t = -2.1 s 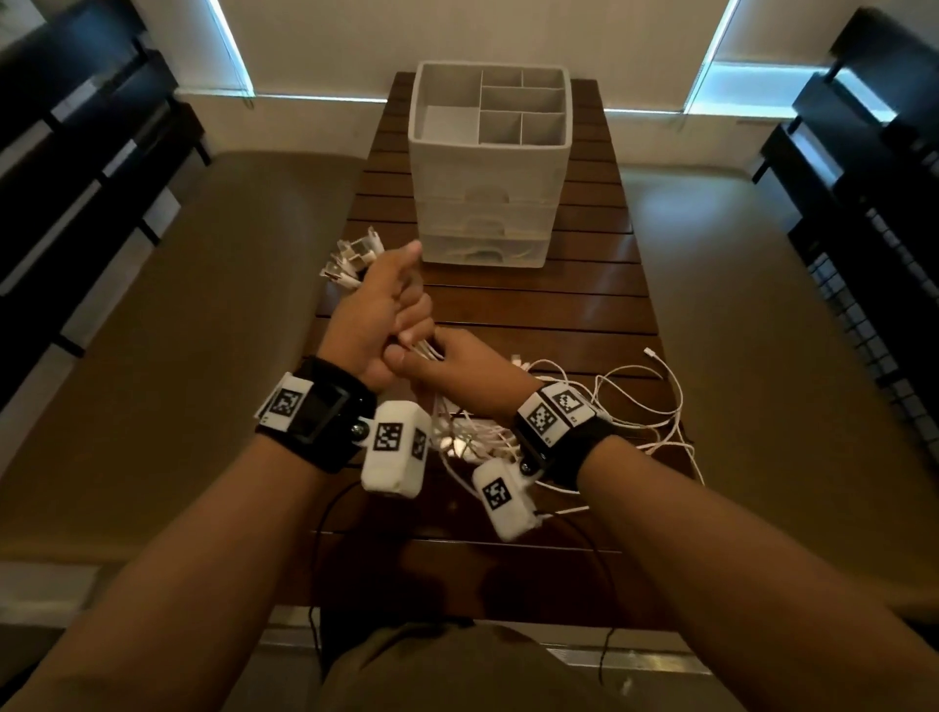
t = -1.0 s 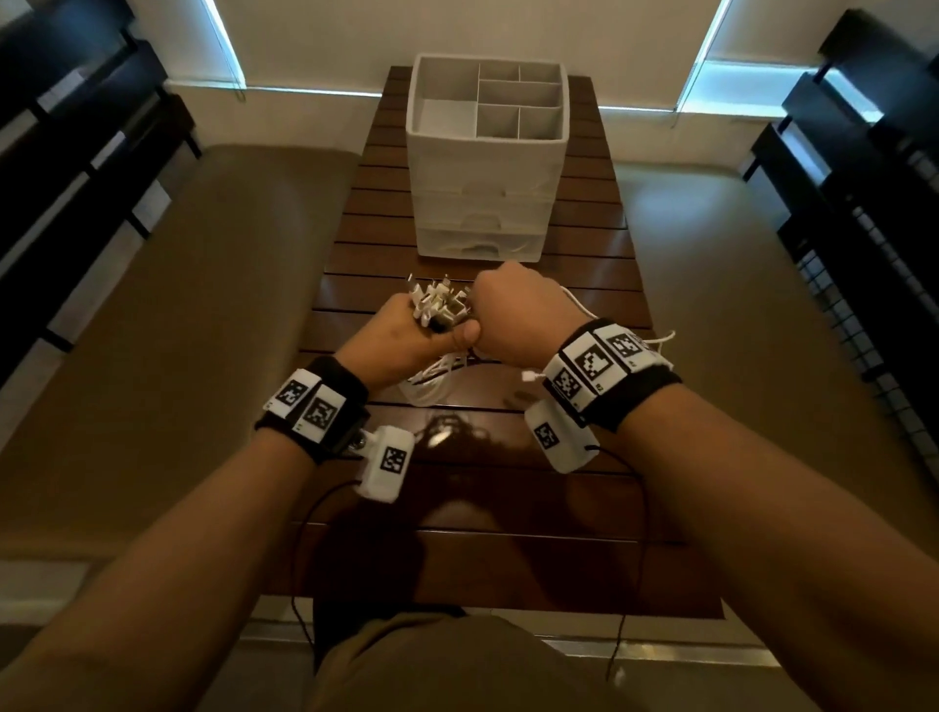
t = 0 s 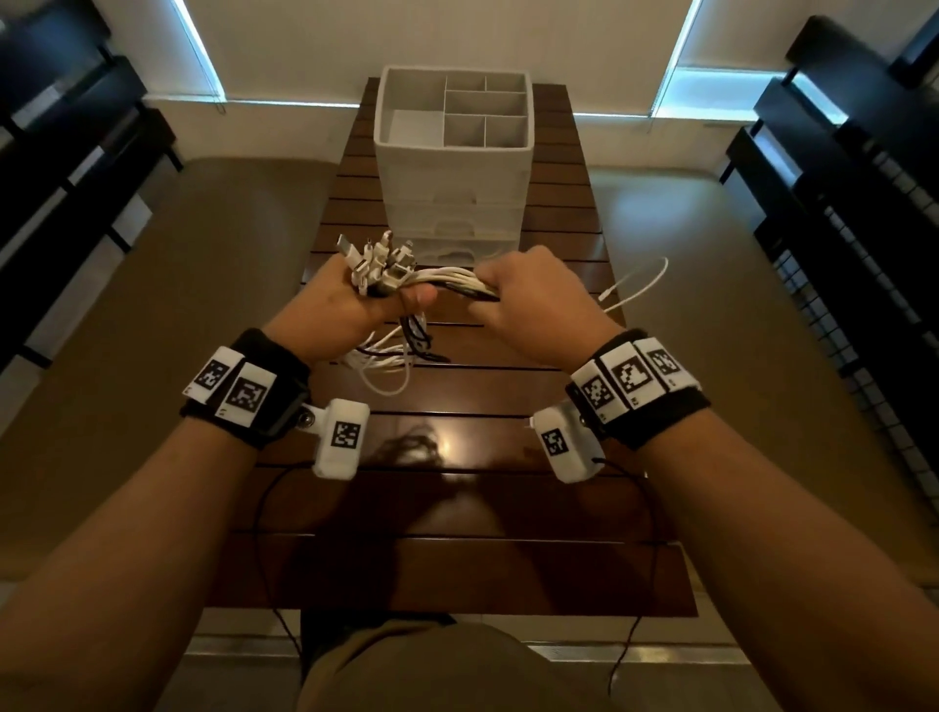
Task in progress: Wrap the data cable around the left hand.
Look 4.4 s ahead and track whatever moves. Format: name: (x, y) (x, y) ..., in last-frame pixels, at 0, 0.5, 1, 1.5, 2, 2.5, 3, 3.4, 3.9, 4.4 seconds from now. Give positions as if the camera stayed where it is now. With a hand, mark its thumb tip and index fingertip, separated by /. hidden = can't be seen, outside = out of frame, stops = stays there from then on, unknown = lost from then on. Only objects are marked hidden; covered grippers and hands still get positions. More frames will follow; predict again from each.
bundle of white and black data cables: (433, 279) (491, 290) (521, 314) (497, 240) (448, 307) (440, 307) (418, 321) (386, 300) (405, 327) (393, 331)
left hand: (427, 294)/(427, 297) (488, 308)/(491, 295) (494, 328)/(495, 333) (457, 248)/(442, 269) (374, 309)/(373, 328) (368, 304)/(370, 320) (353, 311)/(344, 330) (395, 312)/(402, 303) (386, 345)/(387, 355) (376, 348)/(359, 369)
right hand: (465, 298)/(475, 308) (547, 300)/(556, 305) (591, 339)/(619, 337) (583, 273)/(599, 266) (562, 315)/(573, 324) (578, 334)/(582, 338) (514, 363)/(543, 291) (393, 325)/(410, 313) (470, 323)/(499, 332) (458, 326)/(488, 345)

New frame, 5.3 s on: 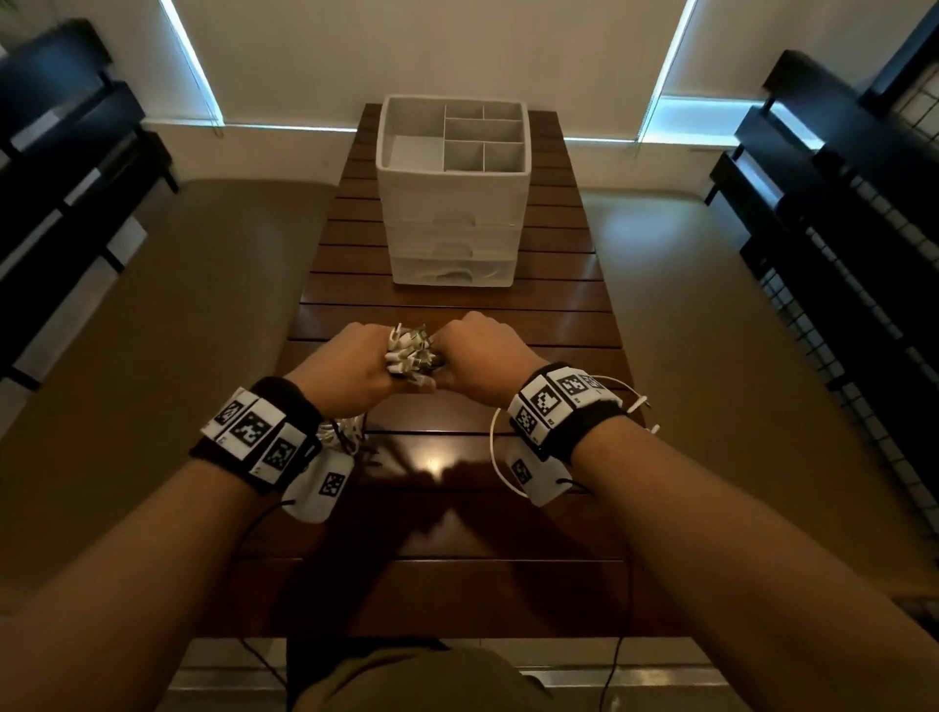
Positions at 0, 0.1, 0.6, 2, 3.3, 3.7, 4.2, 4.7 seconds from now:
bundle of white and black data cables: (412, 354) (404, 346) (423, 325) (431, 299) (427, 349) (419, 336) (422, 337) (426, 332)
left hand: (435, 386)/(420, 377) (429, 378)/(418, 371) (397, 343)/(396, 336) (390, 312)/(377, 326) (454, 367)/(448, 362) (422, 345)/(408, 360) (415, 345)/(401, 362) (407, 340)/(395, 357)
right hand: (413, 379)/(438, 374) (406, 376)/(436, 368) (494, 336)/(512, 343) (535, 324)/(551, 332) (423, 371)/(450, 357) (486, 348)/(521, 352) (530, 347)/(561, 359) (556, 356)/(567, 363)

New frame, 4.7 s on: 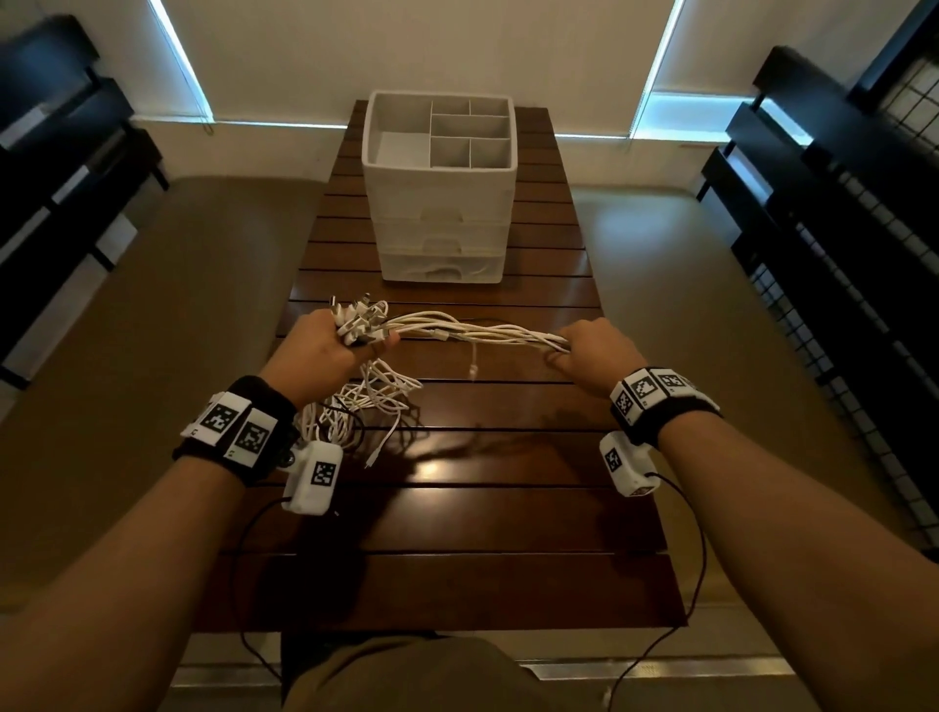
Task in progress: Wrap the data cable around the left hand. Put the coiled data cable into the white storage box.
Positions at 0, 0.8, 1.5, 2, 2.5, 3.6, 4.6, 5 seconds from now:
bundle of white and black data cables: (411, 327) (421, 371) (395, 370) (376, 342) (434, 347) (422, 266) (401, 261) (418, 291)
left hand: (390, 336)/(379, 353) (379, 315)/(383, 310) (387, 269)/(367, 317) (356, 281)/(362, 304) (458, 344)/(433, 374) (389, 258)/(389, 310) (431, 251)/(446, 276) (417, 251)/(429, 275)
right hand: (541, 351)/(553, 358) (543, 334)/(531, 318) (375, 394)/(373, 342) (384, 360)/(403, 372) (437, 361)/(445, 379) (455, 251)/(457, 315) (433, 266)/(422, 289) (427, 318)/(442, 348)

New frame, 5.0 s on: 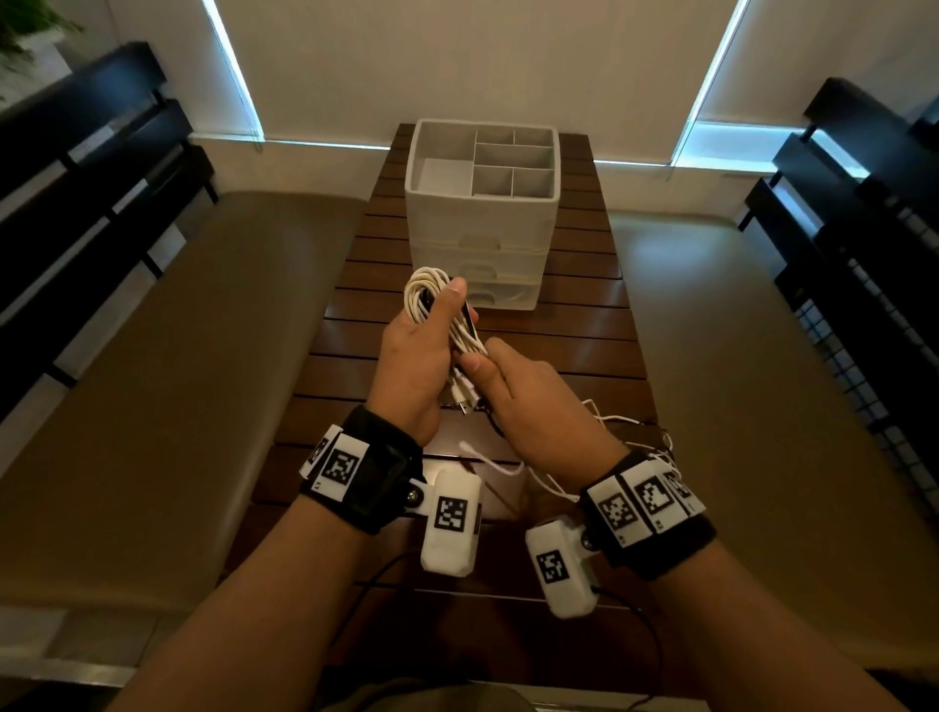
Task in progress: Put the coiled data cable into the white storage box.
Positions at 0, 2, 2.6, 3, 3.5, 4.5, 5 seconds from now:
bundle of white and black data cables: (458, 326) (511, 430) (458, 404) (419, 388) (453, 367) (450, 351) (428, 338)
left hand: (459, 286)/(470, 311) (506, 343)/(513, 348) (442, 275)/(420, 330) (433, 280)/(396, 307) (480, 281)/(479, 338) (472, 377)/(487, 353) (469, 327)/(485, 316)
right hand: (466, 355)/(479, 385) (485, 217)/(476, 251) (471, 453)/(487, 454) (484, 390)/(506, 402) (473, 356)/(478, 345) (479, 374)/(485, 364) (470, 282)/(473, 310)

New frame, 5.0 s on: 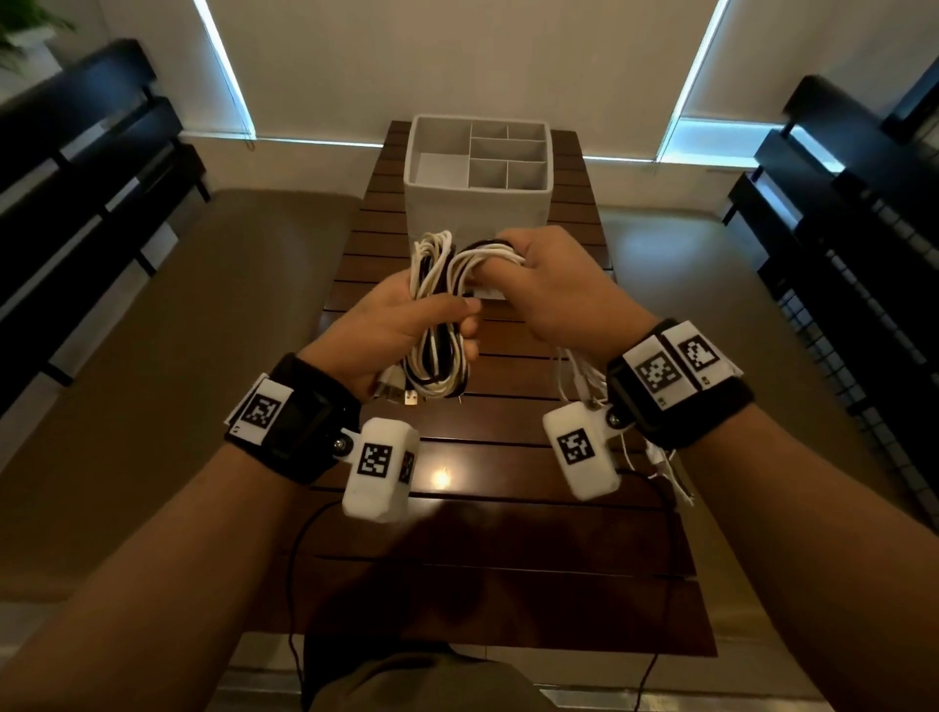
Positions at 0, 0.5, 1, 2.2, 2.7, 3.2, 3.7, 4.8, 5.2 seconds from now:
bundle of white and black data cables: (437, 316) (431, 286) (452, 294) (459, 314) (510, 301) (526, 285) (539, 282) (500, 263) (508, 255)
left hand: (476, 304)/(490, 294) (466, 260)/(477, 289) (490, 279)/(496, 271) (490, 312)/(500, 292) (550, 331)/(551, 284) (550, 289)/(563, 287) (569, 299)/(571, 270) (553, 249)/(540, 265) (567, 252)/(535, 274)
right hand: (476, 263)/(479, 288) (517, 272)/(509, 308) (493, 244)/(460, 266) (498, 267)/(478, 272) (505, 174)/(459, 254) (519, 152)/(503, 230) (523, 134)/(492, 221) (465, 350)/(460, 331) (460, 360)/(463, 355)

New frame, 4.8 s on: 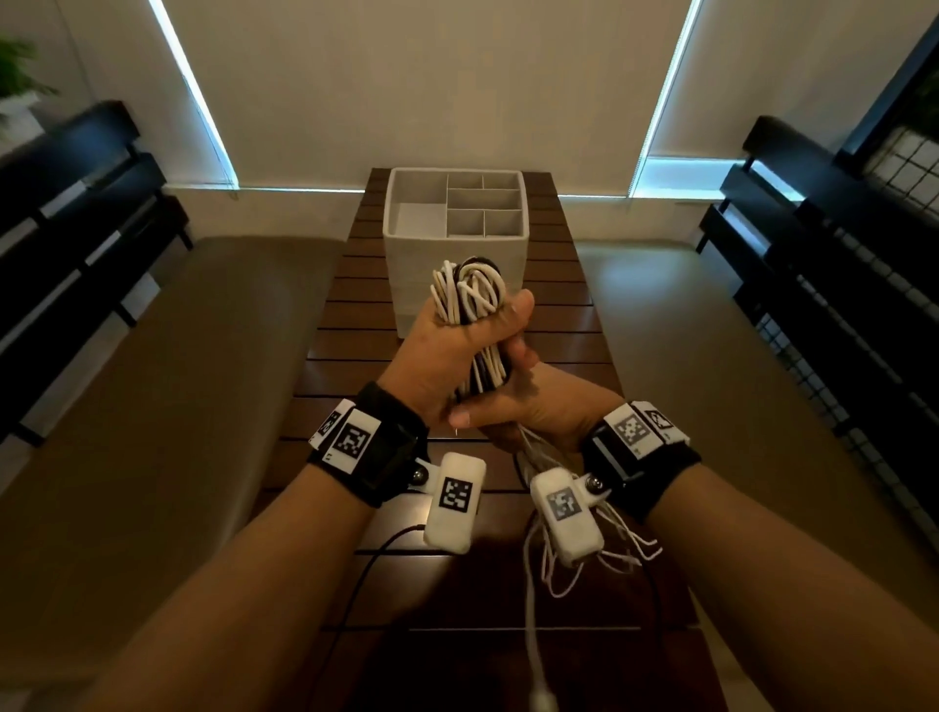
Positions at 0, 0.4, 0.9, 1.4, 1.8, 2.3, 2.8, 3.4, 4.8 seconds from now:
bundle of white and black data cables: (477, 323) (484, 316) (401, 330) (438, 348) (457, 352) (445, 353) (430, 358) (436, 358) (423, 340)
left hand: (528, 309)/(516, 324) (542, 311)/(511, 335) (453, 282)/(419, 305) (486, 326)/(473, 339) (505, 357)/(497, 356) (477, 343)/(469, 352) (460, 342)/(464, 333) (462, 330)/(462, 335) (461, 331)/(450, 304)
right hand: (445, 412)/(440, 390) (441, 421)/(443, 417) (483, 408)/(502, 421) (499, 371)/(519, 370) (488, 350)/(520, 350) (472, 360)/(490, 344) (462, 307)/(474, 322) (476, 303)/(465, 281) (452, 303)/(433, 280)

